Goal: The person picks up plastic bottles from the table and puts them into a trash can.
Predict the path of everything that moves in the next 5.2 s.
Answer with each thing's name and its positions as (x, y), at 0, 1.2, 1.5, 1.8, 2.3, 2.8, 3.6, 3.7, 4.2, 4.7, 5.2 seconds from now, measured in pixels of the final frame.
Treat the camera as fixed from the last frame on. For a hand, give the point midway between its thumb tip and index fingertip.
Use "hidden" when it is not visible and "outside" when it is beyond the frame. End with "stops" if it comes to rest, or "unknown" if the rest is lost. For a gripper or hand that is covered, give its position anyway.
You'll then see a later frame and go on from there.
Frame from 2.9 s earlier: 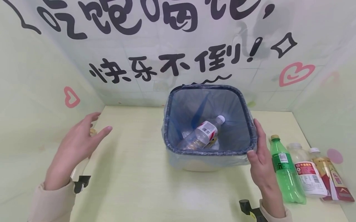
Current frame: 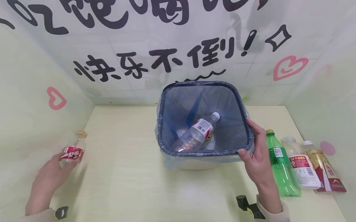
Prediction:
clear cola bottle with red label and yellow cap: (70, 160) (81, 152) (81, 151) (82, 151) (81, 140) (84, 130) (105, 104) (107, 102) (115, 92) (134, 73) (150, 64)
left hand: (64, 154) (75, 154) (76, 152) (77, 152) (73, 138) (79, 127) (100, 100) (101, 98) (111, 88) (128, 75) (145, 68)

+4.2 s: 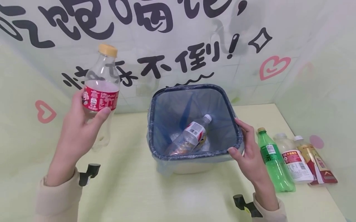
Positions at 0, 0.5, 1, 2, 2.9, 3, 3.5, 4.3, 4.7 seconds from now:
clear cola bottle with red label and yellow cap: (101, 101) (117, 82) (131, 73) (160, 74) (167, 85) (169, 86) (173, 94) (175, 120) (175, 120)
left hand: (99, 97) (115, 83) (130, 76) (156, 80) (166, 86) (167, 86) (171, 94) (179, 98) (169, 106)
right hand: (227, 132) (227, 133) (226, 133) (226, 136) (225, 136) (225, 136) (225, 136) (225, 136) (237, 133)

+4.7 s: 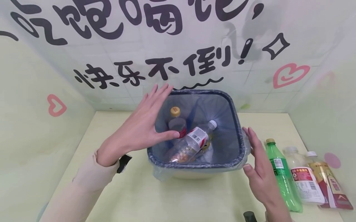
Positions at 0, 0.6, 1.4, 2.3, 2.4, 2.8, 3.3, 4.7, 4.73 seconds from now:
green Sprite bottle: (284, 176) (284, 176) (284, 176) (284, 176) (284, 176) (284, 176) (284, 176) (265, 169) (265, 169)
right hand: (241, 145) (247, 145) (249, 151) (261, 154) (262, 154) (265, 153) (262, 157) stops

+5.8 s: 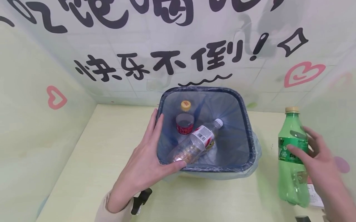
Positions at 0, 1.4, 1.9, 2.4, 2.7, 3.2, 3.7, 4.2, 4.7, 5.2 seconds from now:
green Sprite bottle: (293, 157) hidden hidden hidden (236, 93) (229, 123) (214, 157) stops

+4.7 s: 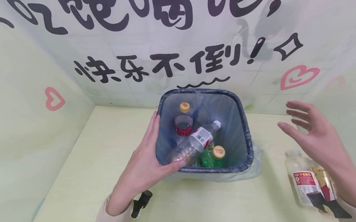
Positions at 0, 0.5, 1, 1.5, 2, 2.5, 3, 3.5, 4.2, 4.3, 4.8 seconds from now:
whitish bottle with red and white label: (304, 179) (304, 179) (304, 179) (304, 179) (304, 179) (304, 179) (304, 179) (305, 179) (296, 178) stops
right hand: (278, 114) (286, 119) (300, 125) (308, 133) (309, 146) (311, 153) (303, 164) (298, 168) (289, 166) stops

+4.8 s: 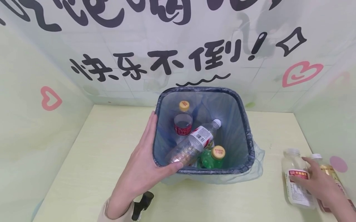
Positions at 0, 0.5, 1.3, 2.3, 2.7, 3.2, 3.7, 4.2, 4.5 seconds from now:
whitish bottle with red and white label: (298, 178) (299, 175) (307, 167) (316, 155) (327, 136) (324, 131) (328, 121) (308, 117) (279, 113)
right hand: (291, 165) (292, 161) (300, 152) (307, 138) (318, 120) (314, 114) (315, 103) (289, 97) (264, 97)

